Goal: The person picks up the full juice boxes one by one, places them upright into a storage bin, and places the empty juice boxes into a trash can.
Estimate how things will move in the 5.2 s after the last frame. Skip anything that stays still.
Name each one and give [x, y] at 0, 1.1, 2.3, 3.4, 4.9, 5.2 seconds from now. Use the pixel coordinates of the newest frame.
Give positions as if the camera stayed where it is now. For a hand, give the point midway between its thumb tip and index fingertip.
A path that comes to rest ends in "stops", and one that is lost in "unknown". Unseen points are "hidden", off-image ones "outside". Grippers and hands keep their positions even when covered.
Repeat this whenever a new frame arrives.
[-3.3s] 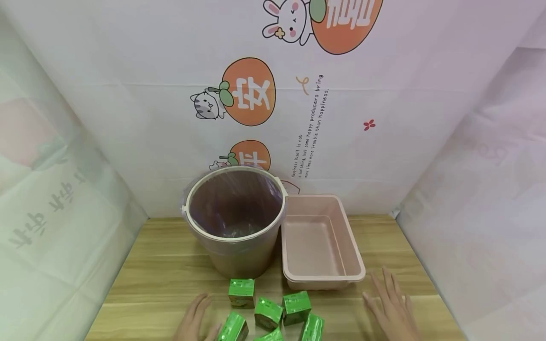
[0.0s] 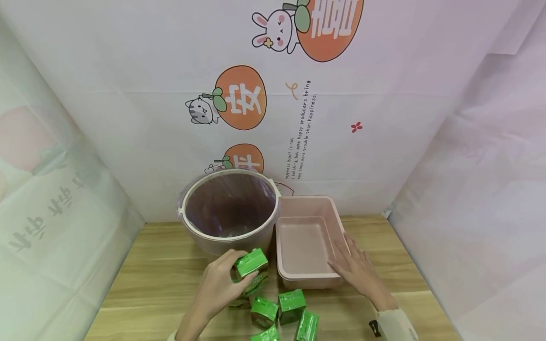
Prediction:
green juice box: [252, 269] [325, 248] [334, 263] [327, 264] stops
left hand: [259, 267] [331, 245] [338, 262] [316, 256] [270, 285] [262, 288]

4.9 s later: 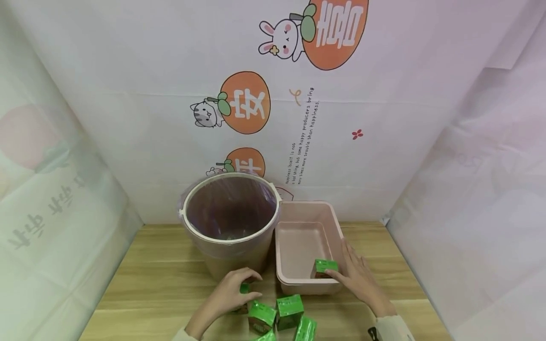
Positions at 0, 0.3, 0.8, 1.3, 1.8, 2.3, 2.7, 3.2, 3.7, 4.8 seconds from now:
green juice box: [241, 294] [241, 294] [237, 296] [237, 296] [236, 296] [237, 296] [240, 298] [241, 294] [247, 289] [274, 270]
left hand: [269, 288] [261, 292] [245, 293] [244, 292] [244, 292] [243, 294] [246, 296] [246, 292] [252, 285] [280, 264]

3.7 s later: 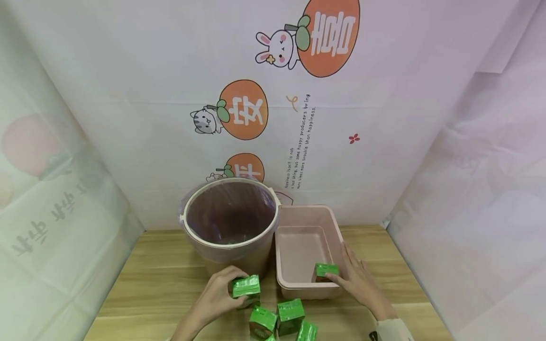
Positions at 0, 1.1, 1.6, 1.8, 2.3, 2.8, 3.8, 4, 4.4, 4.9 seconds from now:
green juice box: [247, 291] [273, 271] [291, 260] [295, 260] [302, 256] [301, 263] [300, 272] stops
left hand: [252, 289] [279, 267] [299, 255] [304, 253] [311, 248] [309, 257] [310, 269] [311, 270] [307, 274] [307, 275]

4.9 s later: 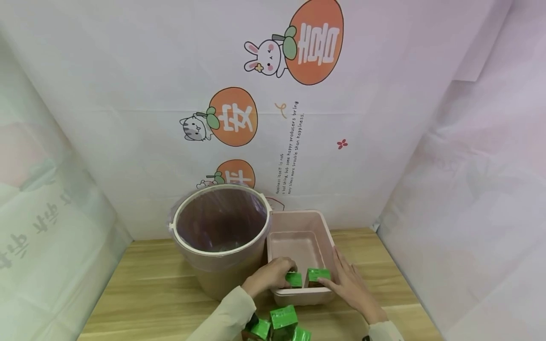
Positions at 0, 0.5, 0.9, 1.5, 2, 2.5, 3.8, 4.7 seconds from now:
green juice box: [258, 331] [258, 331] [258, 331] [258, 331] [258, 331] [256, 329] [256, 329] [253, 312]
left hand: [299, 280] [297, 277] [288, 276] [277, 293] [271, 321] [268, 330] [266, 328] [264, 309]

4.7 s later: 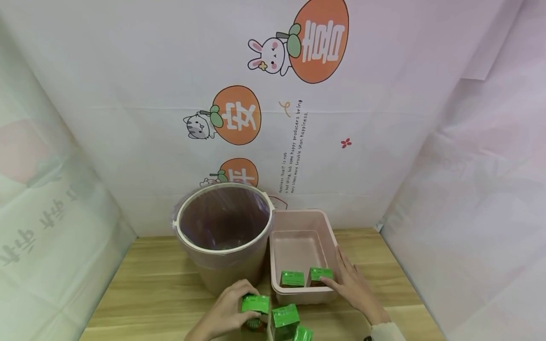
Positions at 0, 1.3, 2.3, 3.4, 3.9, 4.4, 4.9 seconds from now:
green juice box: [255, 311] [280, 276] [306, 252] [321, 252] [326, 257] [327, 261] [325, 261]
left hand: [266, 308] [291, 268] [317, 247] [328, 250] [328, 258] [326, 263] [325, 264]

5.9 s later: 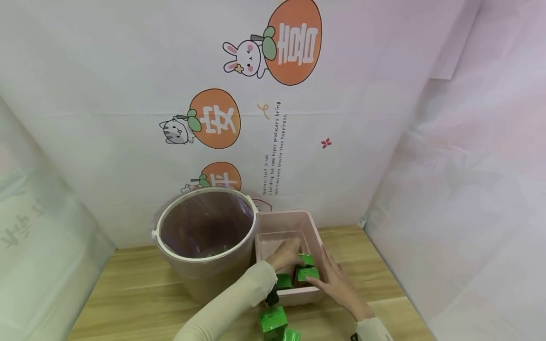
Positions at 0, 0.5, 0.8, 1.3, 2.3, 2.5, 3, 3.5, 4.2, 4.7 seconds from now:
left hand: [307, 263] [304, 262] [304, 261] [300, 264] [285, 285] [283, 290] [278, 301] [274, 312] [276, 324] [276, 325]

